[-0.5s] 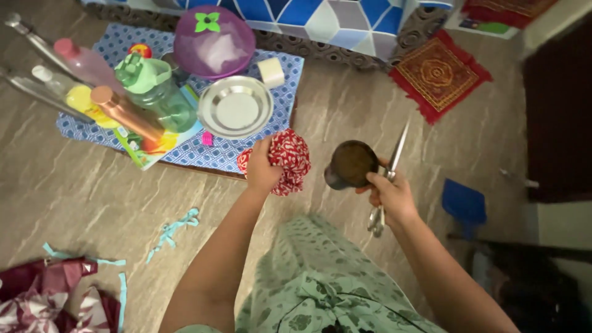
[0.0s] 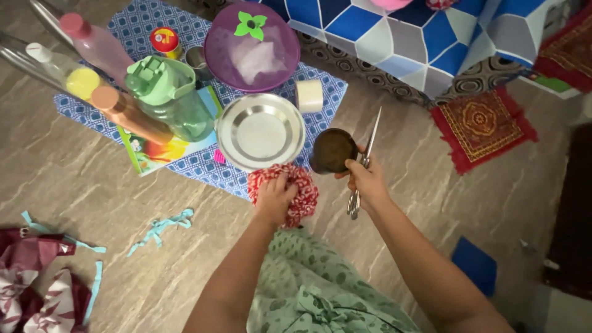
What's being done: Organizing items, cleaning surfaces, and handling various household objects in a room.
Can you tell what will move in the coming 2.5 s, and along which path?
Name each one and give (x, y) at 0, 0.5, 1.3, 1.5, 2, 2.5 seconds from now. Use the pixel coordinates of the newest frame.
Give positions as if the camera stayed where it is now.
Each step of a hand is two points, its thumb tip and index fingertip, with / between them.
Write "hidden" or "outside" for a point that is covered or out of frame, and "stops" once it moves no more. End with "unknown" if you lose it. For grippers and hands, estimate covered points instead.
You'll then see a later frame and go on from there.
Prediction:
red and white patterned cloth: (285, 194) (288, 164) (286, 177) stops
dark mug: (333, 152) (326, 96) (316, 104) stops
metal scissors: (364, 165) (346, 103) (253, 110) (253, 108) (256, 112) hidden
left hand: (289, 196)/(293, 185) (298, 169)/(299, 143) (235, 133)/(233, 129) (247, 132)/(241, 127) (242, 137)/(239, 130) (197, 244)/(193, 232)
right hand: (348, 162)/(352, 146) (334, 100)/(339, 90) (256, 116)/(251, 102) (256, 114)/(251, 97) (267, 121)/(264, 105) (233, 154)/(226, 147)

